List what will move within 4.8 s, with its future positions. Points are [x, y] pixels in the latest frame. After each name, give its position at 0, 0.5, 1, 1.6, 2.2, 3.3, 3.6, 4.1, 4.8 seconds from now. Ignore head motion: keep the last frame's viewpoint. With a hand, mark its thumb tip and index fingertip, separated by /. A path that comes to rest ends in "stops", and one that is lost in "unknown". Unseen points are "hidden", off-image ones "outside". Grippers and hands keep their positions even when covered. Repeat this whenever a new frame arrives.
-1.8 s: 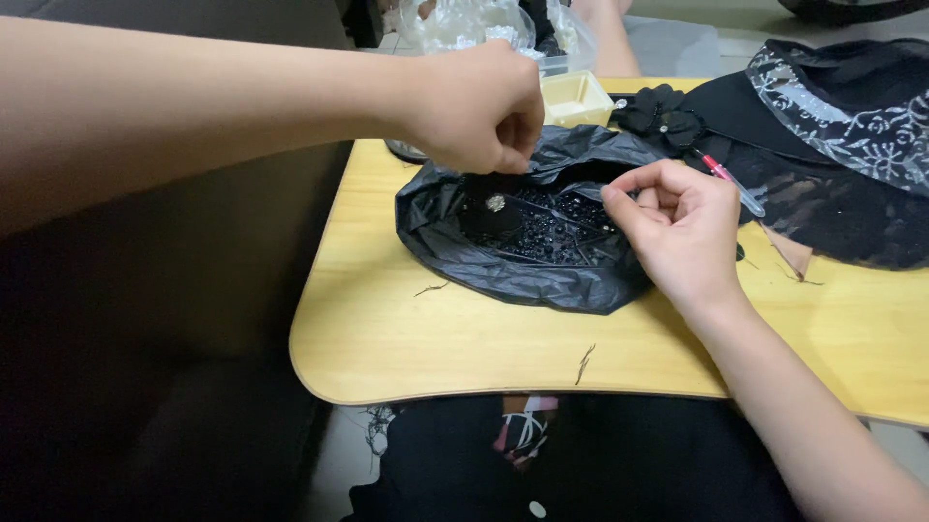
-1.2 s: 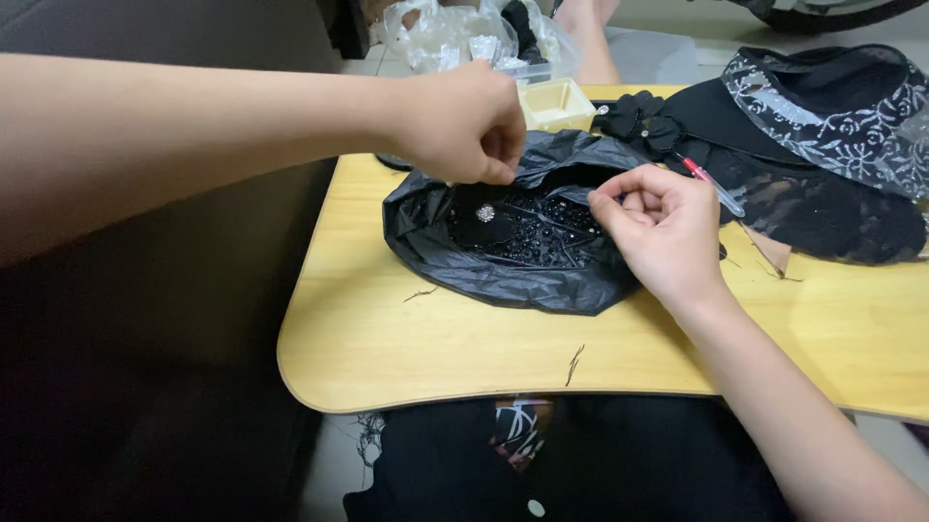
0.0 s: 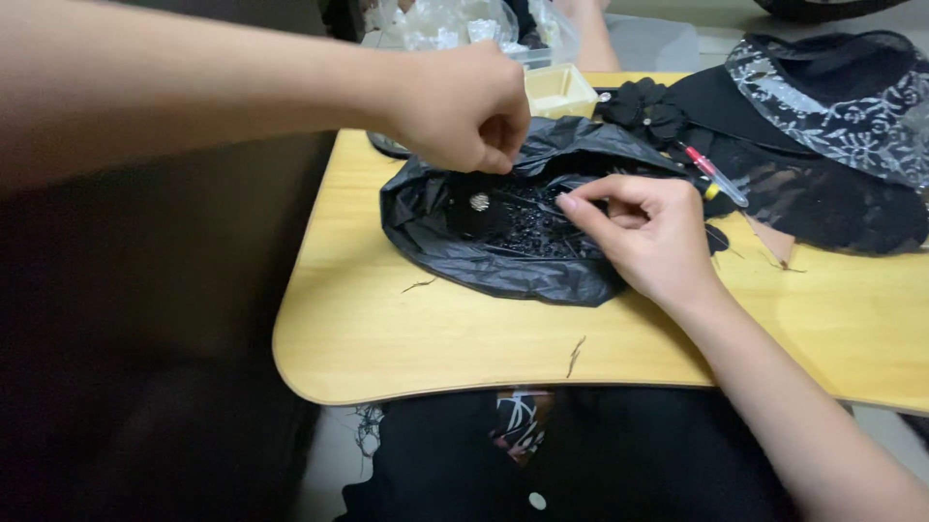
black fabric flower with rhinestone center: [479, 202] hidden hidden [511, 234] [526, 229] [543, 235] [552, 239] [565, 240] [574, 225]
sewing needle with black thread: [553, 199] [557, 195] [586, 189] hidden hidden [574, 201] [582, 199] [581, 199] [584, 189]
right hand: [570, 206]/[572, 209] [570, 202]/[568, 193] [600, 194]/[600, 192] [663, 149]/[657, 161] [695, 146]/[697, 135] [587, 203]/[578, 210] [599, 201]/[594, 205] [597, 205]/[594, 208] [597, 196]/[595, 198]

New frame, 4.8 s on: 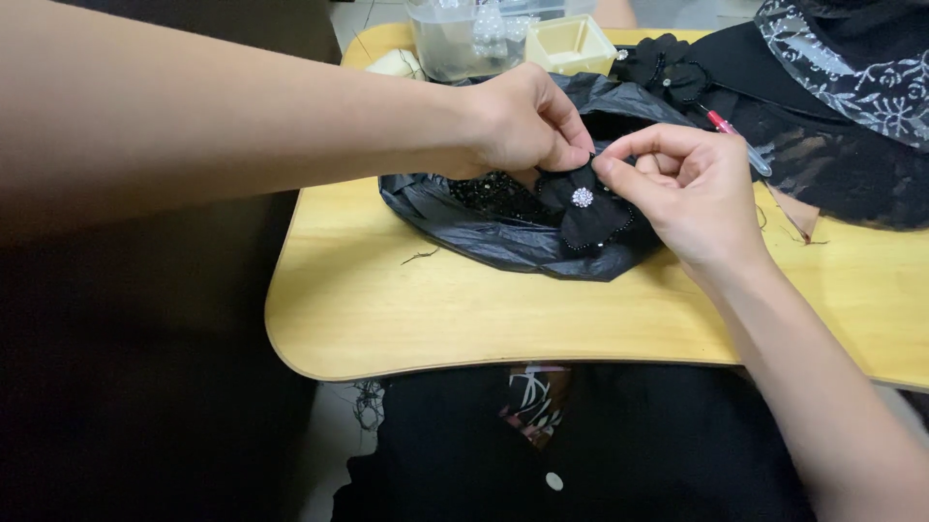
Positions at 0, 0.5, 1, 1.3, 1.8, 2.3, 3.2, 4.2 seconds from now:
black fabric flower with rhinestone center: [582, 197] [584, 210] [589, 205] [593, 200] [598, 201] [591, 202] [371, 170] [429, 220]
left hand: [581, 161]/[585, 163] [579, 163]/[583, 171] [585, 157]/[584, 169] [589, 150]/[587, 165] [590, 134]/[584, 162] [587, 159]/[585, 167] [383, 144]/[378, 138] [445, 202]/[437, 189]
right hand: [608, 165]/[606, 167] [601, 169]/[603, 169] [607, 165]/[605, 156] [612, 163]/[610, 157] [609, 167]/[607, 160] [611, 167]/[606, 161] [720, 151]/[715, 152] [566, 136]/[542, 109]

